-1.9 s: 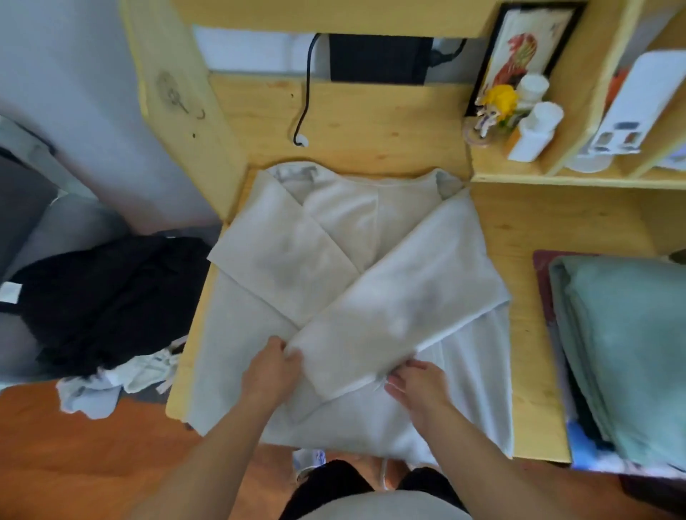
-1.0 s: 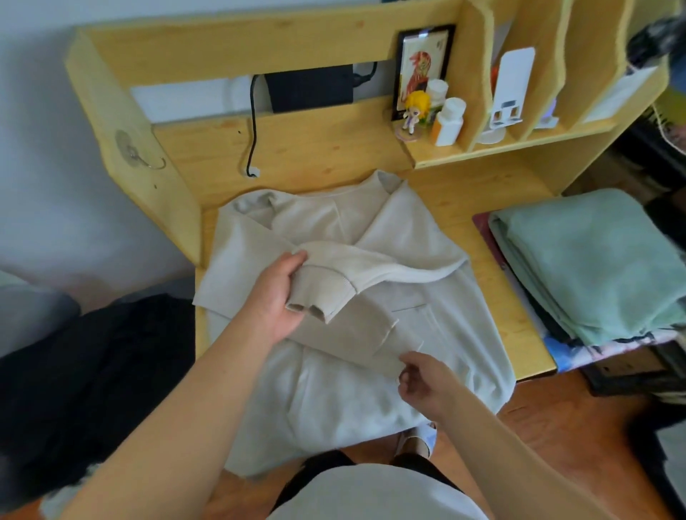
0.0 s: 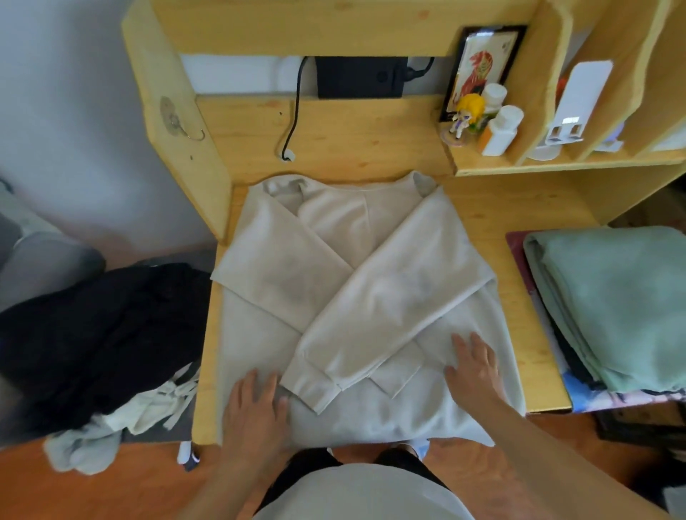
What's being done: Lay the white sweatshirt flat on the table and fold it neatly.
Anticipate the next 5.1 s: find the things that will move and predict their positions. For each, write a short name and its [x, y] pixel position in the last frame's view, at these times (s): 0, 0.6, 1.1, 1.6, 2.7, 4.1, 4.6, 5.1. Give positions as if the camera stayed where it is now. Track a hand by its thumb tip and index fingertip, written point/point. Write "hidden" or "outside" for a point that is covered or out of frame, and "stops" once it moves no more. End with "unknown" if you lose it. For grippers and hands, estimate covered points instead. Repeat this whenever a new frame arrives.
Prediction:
white sweatshirt: [359, 311] [368, 302] [371, 306] [372, 316] [371, 326] [367, 325] [367, 331] [377, 354]
left hand: [280, 396]/[273, 376] [349, 264]/[348, 248] [334, 258]/[323, 252] [334, 279]/[325, 281] [344, 284]/[341, 261] [360, 396]/[366, 361] [249, 461]/[218, 434] [252, 460]/[254, 456]
right hand: [449, 365]/[458, 335] [444, 296]/[444, 278] [480, 293]/[478, 267] [418, 273]/[428, 248] [454, 250]/[452, 236] [424, 349]/[427, 321] [509, 455]/[512, 435] [514, 440]/[504, 437]

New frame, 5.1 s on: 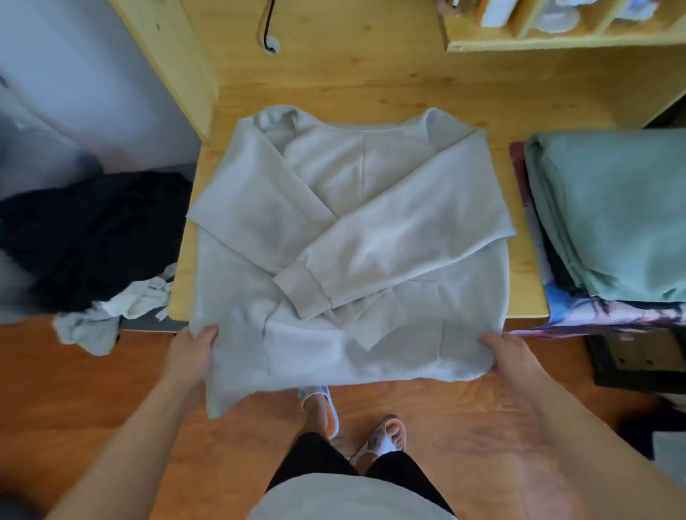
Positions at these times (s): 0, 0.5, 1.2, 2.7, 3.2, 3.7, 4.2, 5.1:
white sweatshirt: [352, 255] [357, 234] [368, 215] [382, 270] [353, 268] [364, 214] [364, 222] [355, 236]
left hand: [217, 329]/[220, 328] [316, 272]/[301, 250] [276, 156]/[295, 128] [199, 419]/[233, 381] [170, 348]/[184, 350] [214, 160]/[203, 136] [306, 225]/[288, 213] [259, 175]/[254, 171]
right hand: [479, 339]/[470, 339] [423, 274]/[429, 234] [307, 244]/[312, 239] [536, 397]/[516, 369] [534, 348]/[511, 347] [472, 122]/[471, 115] [397, 169]/[396, 149] [372, 158]/[373, 140]

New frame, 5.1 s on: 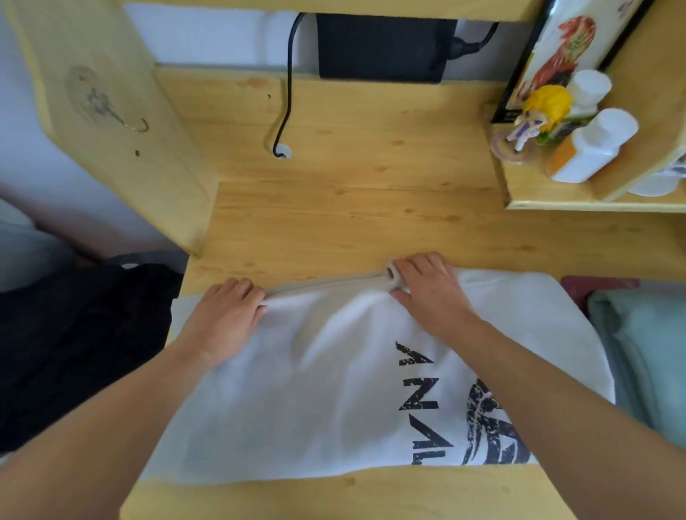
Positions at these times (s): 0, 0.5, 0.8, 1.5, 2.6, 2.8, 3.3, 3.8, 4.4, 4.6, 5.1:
white sweatshirt: [370, 375] [375, 372] [369, 375] [381, 367] [367, 373] [350, 383] [437, 431] [457, 389] [489, 398] [486, 399] [448, 400]
left hand: [256, 307]/[250, 301] [277, 299]/[267, 276] [231, 292]/[209, 307] [299, 315]/[287, 289] [201, 425]/[168, 422] [158, 417]/[171, 396] [522, 463]/[507, 355] [403, 489]/[363, 423] [381, 481]/[379, 407] [431, 497]/[449, 420] [348, 441]/[374, 387]
right hand: [397, 295]/[400, 270] [416, 260]/[418, 250] [469, 291]/[476, 266] [381, 313]/[392, 276] [353, 435]/[372, 394] [337, 444]/[357, 395] [561, 368]/[509, 351] [520, 395]/[519, 382] [587, 435]/[577, 436] [582, 438]/[585, 447] [505, 453]/[479, 407]

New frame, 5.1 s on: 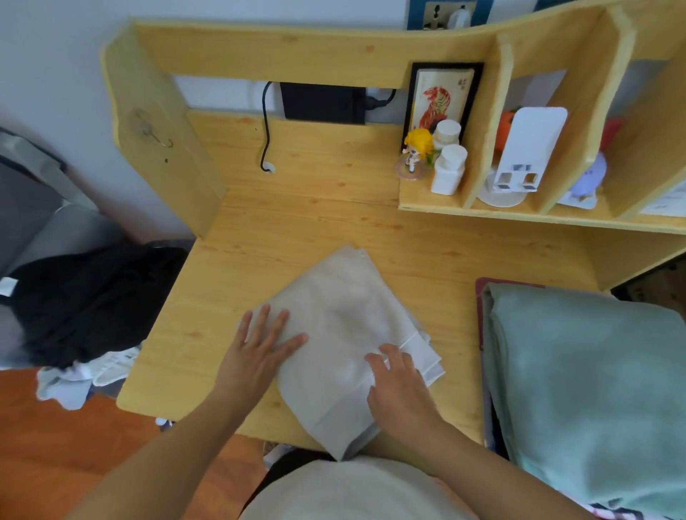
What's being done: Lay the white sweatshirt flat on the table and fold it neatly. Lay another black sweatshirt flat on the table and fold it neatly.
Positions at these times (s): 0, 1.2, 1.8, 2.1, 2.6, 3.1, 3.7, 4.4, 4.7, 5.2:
white sweatshirt: [348, 345] [338, 381] [308, 471] outside [680, 441] outside [641, 406] hidden hidden hidden
left hand: [275, 367]/[299, 331] [309, 401]/[308, 380] [274, 415]/[298, 418] [325, 438]/[367, 461] [596, 440]/[577, 430] [583, 389]/[558, 340] [560, 353]/[547, 311] outside outside/[16, 428] [59, 315]/[52, 301]
right hand: [376, 381]/[367, 350] [414, 388]/[419, 378] [397, 496]/[403, 467] outside/[594, 481] outside outside [640, 333]/[650, 306] [129, 424]/[130, 402] [90, 353]/[95, 339] [88, 332]/[98, 309]

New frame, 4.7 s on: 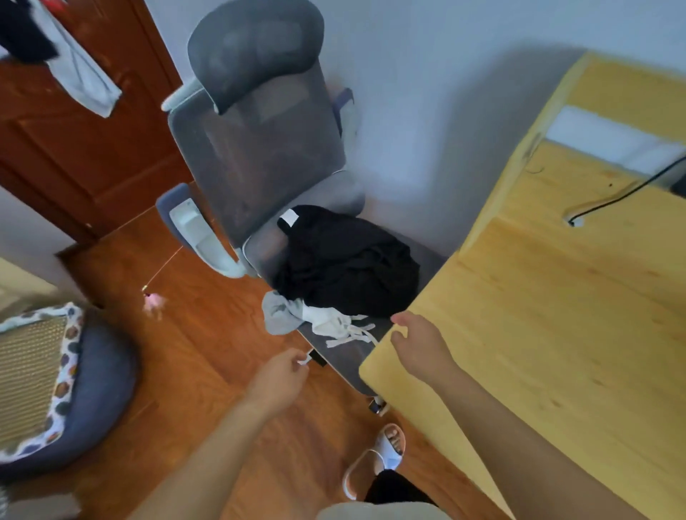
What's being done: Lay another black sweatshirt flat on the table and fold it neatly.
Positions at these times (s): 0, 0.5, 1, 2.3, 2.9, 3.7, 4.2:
black sweatshirt: [345, 263] [345, 263] [360, 234] [585, 482] [662, 418] [588, 422] [590, 431]
left hand: [304, 362]/[308, 355] [318, 262]/[316, 247] [285, 107]/[281, 94] outside outside outside outside
right hand: [396, 330]/[393, 315] [373, 300]/[379, 282] [361, 180]/[379, 170] outside outside outside outside

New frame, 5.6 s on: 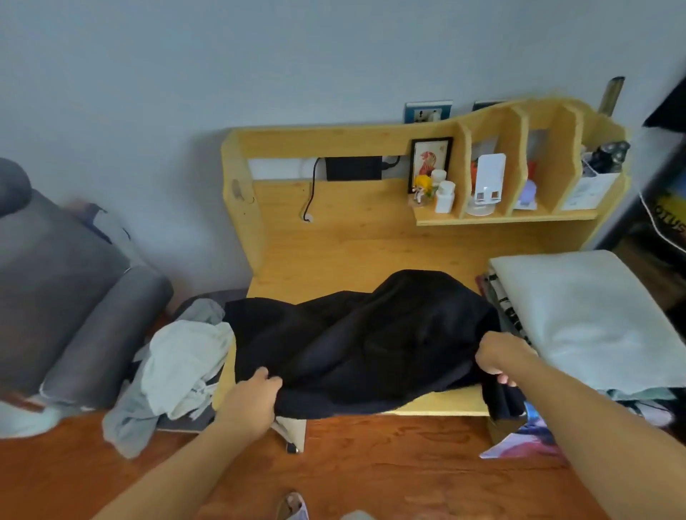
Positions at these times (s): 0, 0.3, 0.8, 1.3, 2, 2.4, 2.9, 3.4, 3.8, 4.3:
black sweatshirt: [370, 345] [391, 276] [373, 249] [326, 262] [330, 312] [344, 270] [340, 295] [354, 286] [339, 275] [351, 316]
left hand: [269, 397]/[277, 387] [212, 268]/[212, 261] [161, 191]/[174, 171] [202, 292]/[201, 303] [244, 309]/[250, 315] [240, 289]/[253, 293] [259, 308]/[268, 312] [288, 226]/[292, 218] [260, 180]/[270, 170] [227, 348]/[222, 334]
right hand: [495, 359]/[493, 366] [507, 169]/[492, 170] [547, 102]/[540, 92] [349, 111]/[351, 99] [417, 325]/[425, 328] [428, 142]/[433, 133] [395, 389]/[392, 389] [344, 359]/[321, 375] [395, 283]/[390, 283] [426, 347]/[447, 335]

